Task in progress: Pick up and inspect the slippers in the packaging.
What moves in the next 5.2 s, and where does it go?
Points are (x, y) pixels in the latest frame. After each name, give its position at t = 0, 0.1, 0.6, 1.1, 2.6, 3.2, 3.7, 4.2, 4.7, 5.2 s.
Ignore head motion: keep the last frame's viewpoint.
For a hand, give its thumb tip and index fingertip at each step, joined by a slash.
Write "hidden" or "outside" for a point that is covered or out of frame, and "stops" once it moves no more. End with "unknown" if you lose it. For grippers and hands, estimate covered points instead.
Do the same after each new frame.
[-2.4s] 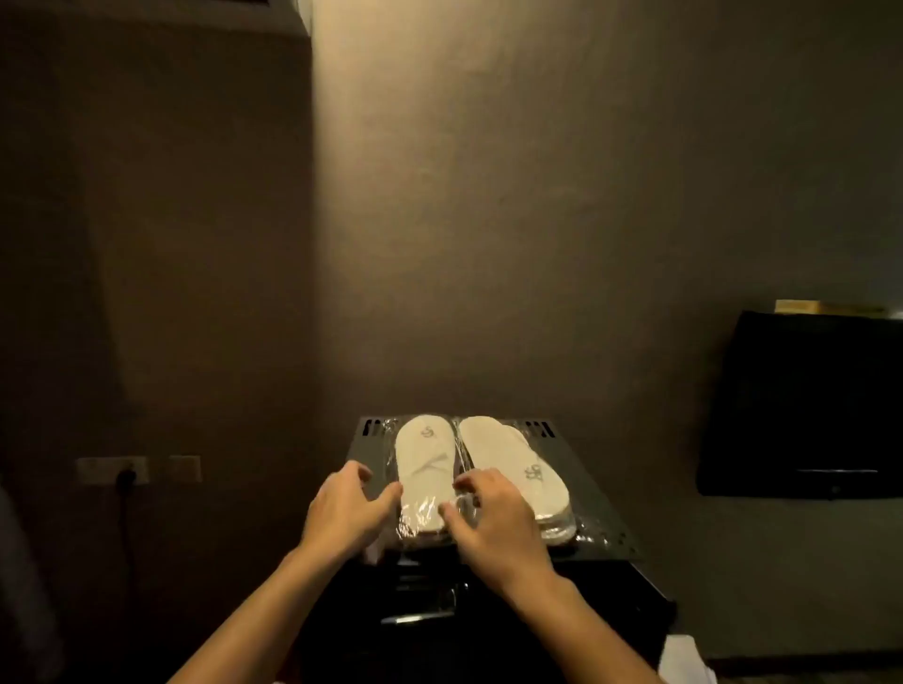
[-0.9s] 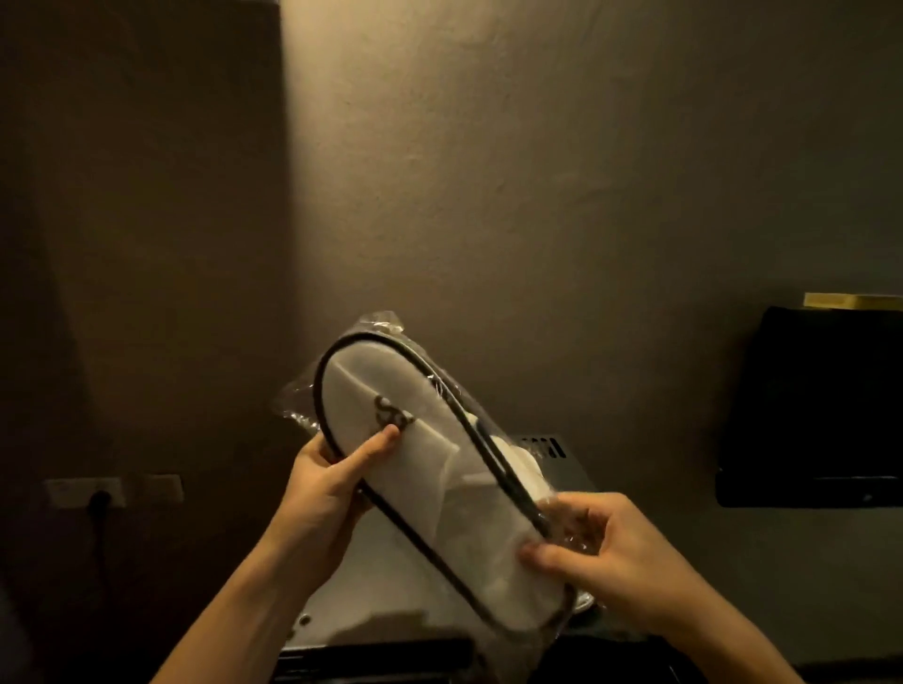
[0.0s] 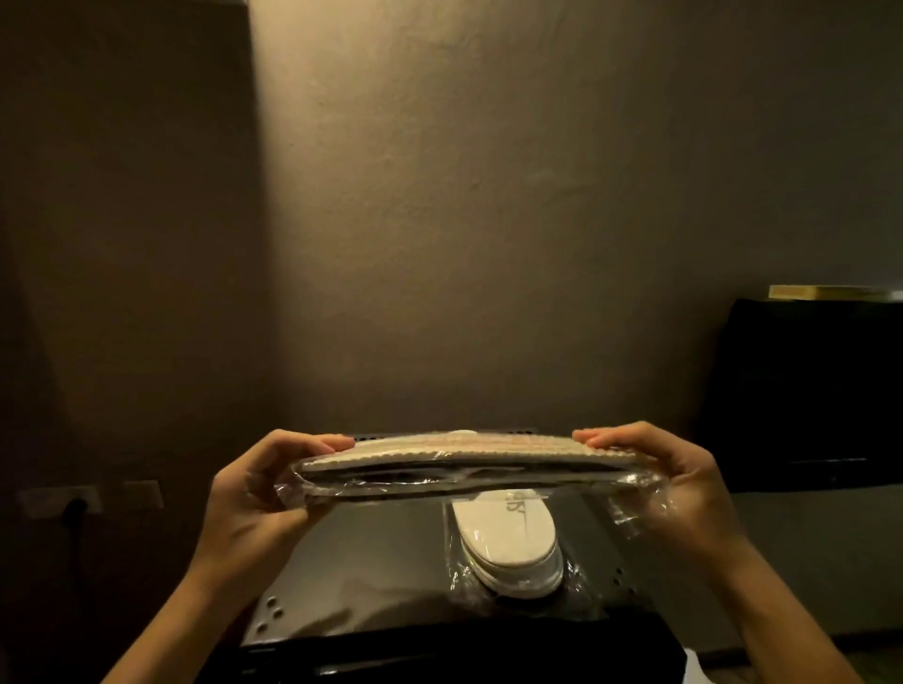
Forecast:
white slipper with dark trim: (466, 484) (466, 481) (465, 451) (481, 391) (551, 414) (456, 467) (381, 436) (372, 426) (369, 432) (412, 461)
white slipper with dark trim: (466, 451) (466, 449) (472, 450) (478, 451) (531, 450) hidden hidden hidden hidden hidden
clear plastic slipper bag: (470, 470) (470, 467) (474, 446) (478, 437) (534, 435) (455, 478) (394, 471) (381, 445) (368, 435) (378, 442)
left hand: (341, 504)/(334, 460) (345, 500)/(335, 455) (325, 464)/(314, 415) (331, 456)/(346, 446) (414, 444)/(412, 453) (458, 481)/(455, 469) (381, 445)/(397, 445) (379, 443)/(389, 426) (396, 456)/(396, 462) (422, 456)/(447, 468)
right hand: (589, 488)/(588, 446) (596, 485)/(595, 443) (645, 439)/(621, 404) (627, 456)/(615, 434) (571, 476)/(605, 480) (522, 538)/(522, 461) (511, 591)/(479, 559) (458, 529)/(451, 499) (432, 518)/(462, 479) (478, 539)/(480, 514)

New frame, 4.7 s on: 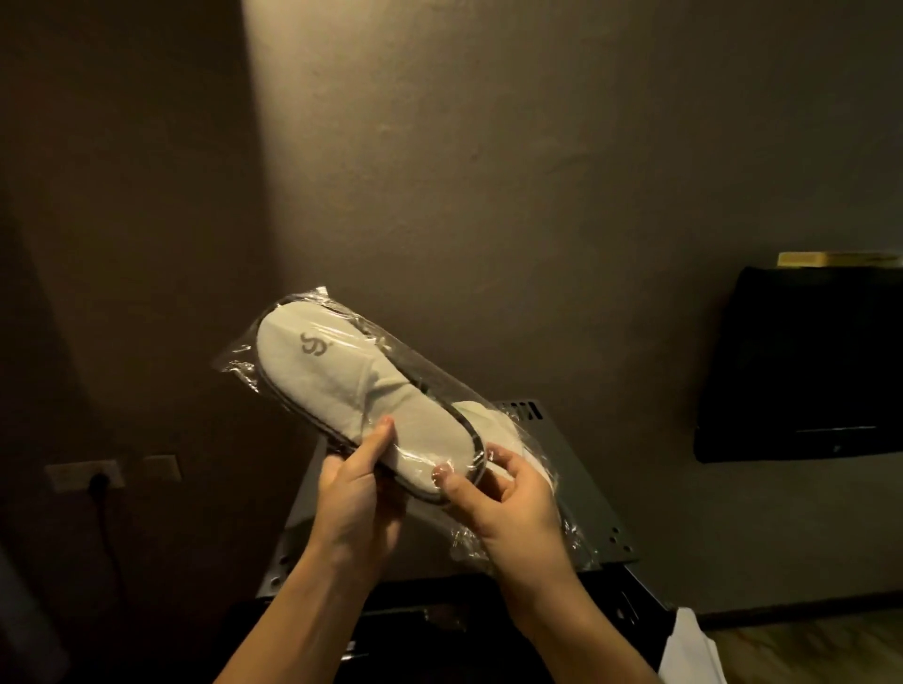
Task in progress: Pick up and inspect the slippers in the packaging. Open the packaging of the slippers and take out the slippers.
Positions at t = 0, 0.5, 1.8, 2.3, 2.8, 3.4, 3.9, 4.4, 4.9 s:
white slipper with dark trim: (370, 398) (410, 425) (522, 490) (420, 392) (354, 404) (351, 470) (346, 474) (356, 471) (356, 471)
pair of all-white slippers: (502, 446) (502, 446) (502, 446) (502, 446) (502, 446) (502, 446) (502, 446) (502, 446) (514, 469)
clear plastic slipper bag: (370, 402) (373, 409) (335, 394) (331, 369) (397, 465) (382, 460) (317, 489) stops
clear plastic slipper bag: (515, 465) (515, 465) (515, 465) (515, 465) (515, 465) (515, 465) (515, 465) (515, 465) (519, 489)
left hand: (397, 421)/(398, 428) (421, 420)/(447, 433) (370, 403)/(356, 383) (409, 457)/(429, 436) (367, 442)/(366, 418) (360, 492)/(342, 478) (360, 488)/(364, 459) (417, 449)/(415, 423) (491, 499)/(466, 481)
right hand: (431, 478)/(461, 443) (476, 497)/(479, 475) (596, 586)/(604, 560) (464, 479)/(462, 459) (452, 471)/(464, 454) (360, 516)/(367, 478) (357, 514)/(362, 481) (458, 444)/(465, 425) (518, 489)/(550, 517)

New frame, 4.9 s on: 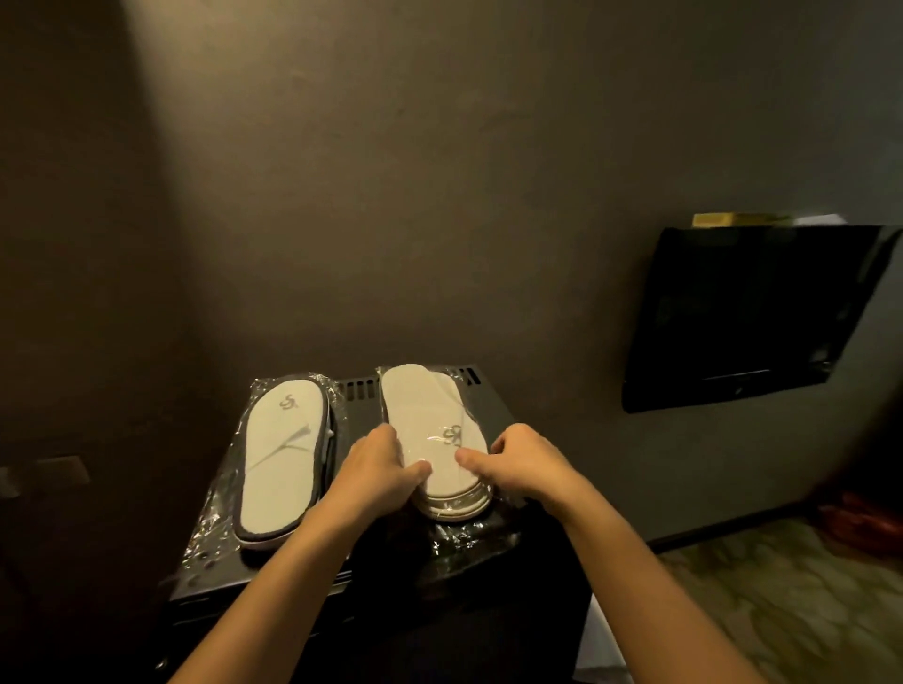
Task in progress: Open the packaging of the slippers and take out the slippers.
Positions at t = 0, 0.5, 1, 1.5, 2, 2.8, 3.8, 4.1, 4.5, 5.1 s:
pair of all-white slippers: (435, 434) (420, 360) (323, 306) (347, 365) (446, 377) (450, 385) (504, 421) (472, 386) (454, 379) (482, 421)
clear plastic slipper bag: (439, 454) (424, 359) (323, 293) (353, 356) (446, 371) (454, 389) (504, 426) (467, 383) (452, 378) (482, 427)
left hand: (429, 466)/(403, 451) (439, 422)/(426, 390) (404, 381)/(377, 350) (397, 395)/(383, 374) (305, 377)/(287, 351) (321, 435)/(309, 405) (438, 401)/(469, 389) (409, 355)/(414, 352) (388, 425)/(356, 379) (438, 475)/(452, 427)
right hand: (455, 454)/(487, 478) (486, 445)/(495, 410) (562, 384)/(517, 382) (506, 375)/(477, 365) (556, 364)/(585, 351) (558, 412)/(570, 379) (543, 410)/(536, 399) (562, 385)/(556, 372) (475, 426)/(465, 406) (482, 458)/(483, 413)

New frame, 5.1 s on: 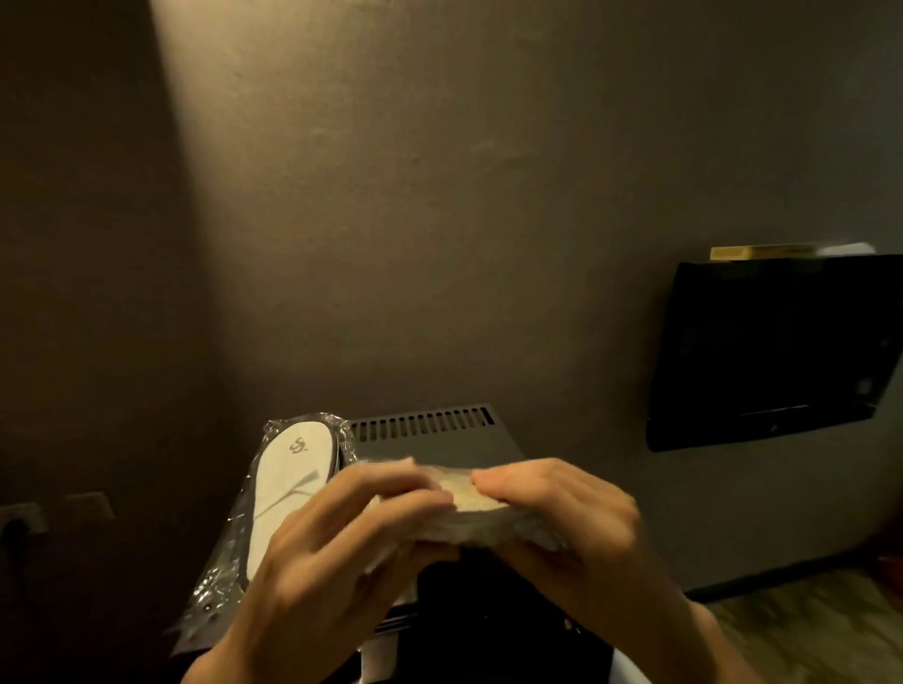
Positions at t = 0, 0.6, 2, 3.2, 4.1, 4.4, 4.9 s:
pair of all-white slippers: (466, 503) (469, 485) (491, 498) (506, 493) (433, 459) (452, 430) (461, 422)
clear plastic slipper bag: (466, 508) (476, 478) (497, 497) (512, 493) (466, 441) (467, 415) (497, 378)
left hand: (438, 539)/(450, 490) (389, 463)/(360, 425) (398, 411)/(397, 412) (439, 505)/(435, 455) (344, 501)/(355, 476) (376, 482)/(378, 465) (402, 479)/(401, 464)
right hand: (483, 521)/(483, 472) (474, 440)/(500, 354) (458, 434)/(457, 400) (479, 462)/(462, 414) (595, 387)/(588, 372) (547, 399)/(565, 348) (498, 396)/(501, 393)

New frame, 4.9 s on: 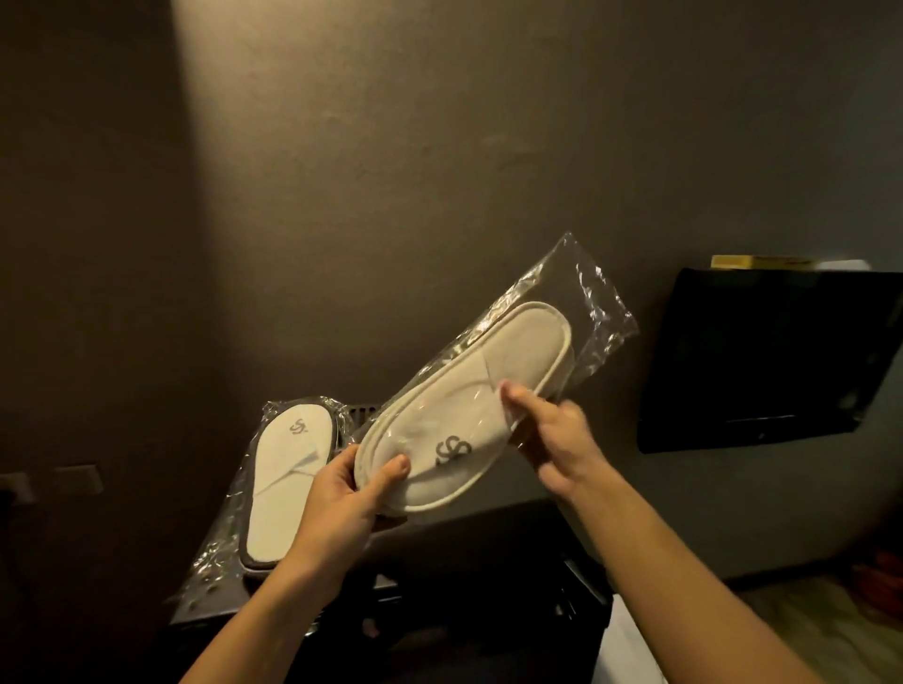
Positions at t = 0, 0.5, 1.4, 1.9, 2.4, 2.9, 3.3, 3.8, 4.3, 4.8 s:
white slipper with dark trim: (288, 479) (288, 479) (288, 479) (288, 479) (288, 479) (288, 479) (288, 479) (288, 479) (288, 479) (164, 481)
pair of all-white slippers: (464, 410) (460, 399) (431, 430) (465, 345) (482, 372) (470, 458) (475, 455) stops
clear plastic slipper bag: (501, 369) (531, 326) (563, 298) (556, 343) (497, 348) (460, 483) (443, 436) (448, 437) (432, 436) (432, 436)
left hand: (404, 462)/(402, 448) (402, 454)/(399, 444) (396, 484)/(384, 456) (433, 426)/(423, 405) (467, 436)/(459, 433) (456, 465)/(419, 458) (464, 465)/(452, 463) (453, 459)/(441, 453) (268, 483)/(259, 481) (273, 493)/(250, 511)
right hand: (502, 387)/(503, 384) (500, 367)/(497, 368) (550, 339)/(551, 333) (507, 383)/(510, 380) (489, 384)/(481, 384) (472, 449)/(508, 434) (478, 447)/(504, 439) (477, 444)/(512, 435) (328, 470)/(335, 466) (282, 503)/(317, 508)

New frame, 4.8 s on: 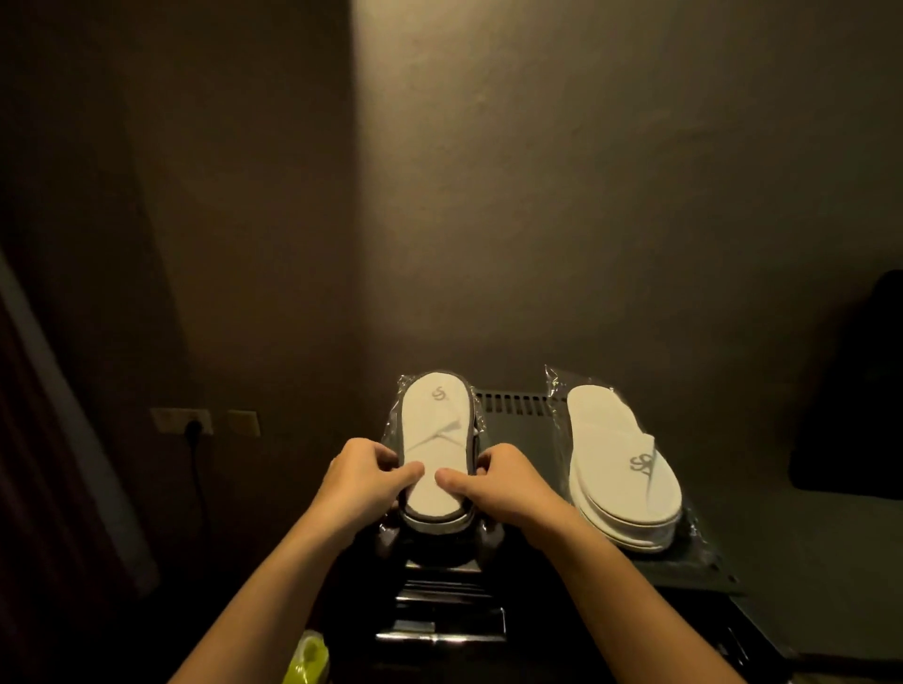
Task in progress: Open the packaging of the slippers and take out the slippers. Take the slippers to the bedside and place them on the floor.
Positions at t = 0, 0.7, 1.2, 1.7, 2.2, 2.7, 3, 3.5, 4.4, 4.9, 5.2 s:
white slipper with dark trim: (436, 446) (503, 387) (515, 397) outside hidden hidden hidden hidden hidden hidden hidden
white slipper with dark trim: hidden (569, 377) (626, 404) outside hidden hidden hidden hidden hidden hidden hidden
left hand: (425, 464)/(405, 476) (496, 437)/(481, 423) (497, 442)/(486, 425) outside unknown
right hand: (435, 475)/(464, 485) (552, 433)/(547, 429) (627, 454)/(622, 448) outside unknown

